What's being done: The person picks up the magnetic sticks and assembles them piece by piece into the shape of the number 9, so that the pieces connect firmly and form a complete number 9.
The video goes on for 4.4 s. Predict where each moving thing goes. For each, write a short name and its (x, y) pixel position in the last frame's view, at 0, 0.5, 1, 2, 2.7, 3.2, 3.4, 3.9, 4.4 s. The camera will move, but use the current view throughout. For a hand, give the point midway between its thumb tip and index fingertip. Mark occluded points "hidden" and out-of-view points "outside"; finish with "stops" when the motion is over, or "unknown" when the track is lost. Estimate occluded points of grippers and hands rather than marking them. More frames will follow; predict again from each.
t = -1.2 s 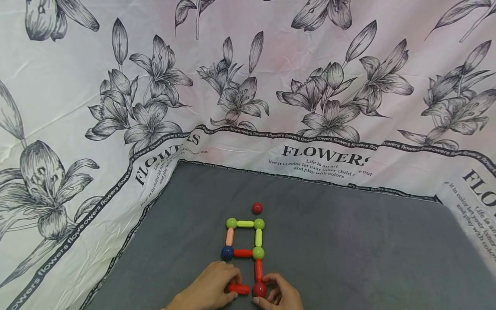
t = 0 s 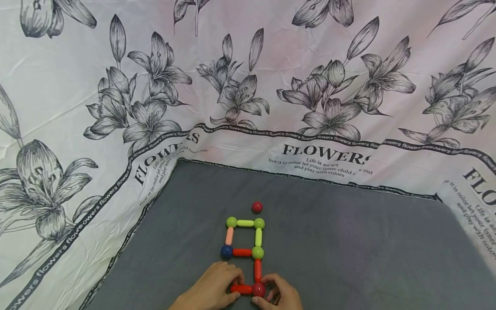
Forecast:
red magnetic ball: (257, 208) (257, 208) (257, 208) (257, 208) (257, 208) (259, 206) (258, 206) (256, 207) (248, 210)
left hand: (245, 291) (245, 291) (245, 291) (246, 234) (262, 200) (266, 206) (265, 208) (264, 208) (255, 213)
right hand: (259, 286) (254, 285) (251, 287) (251, 287) (259, 290) (261, 291) (262, 292) (260, 290) (247, 295)

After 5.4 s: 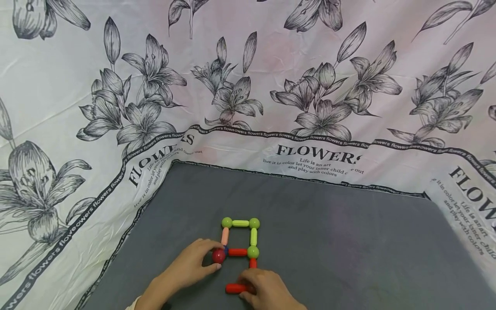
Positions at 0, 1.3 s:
red magnetic ball: (219, 256) (222, 280)
left hand: (227, 256) (231, 279)

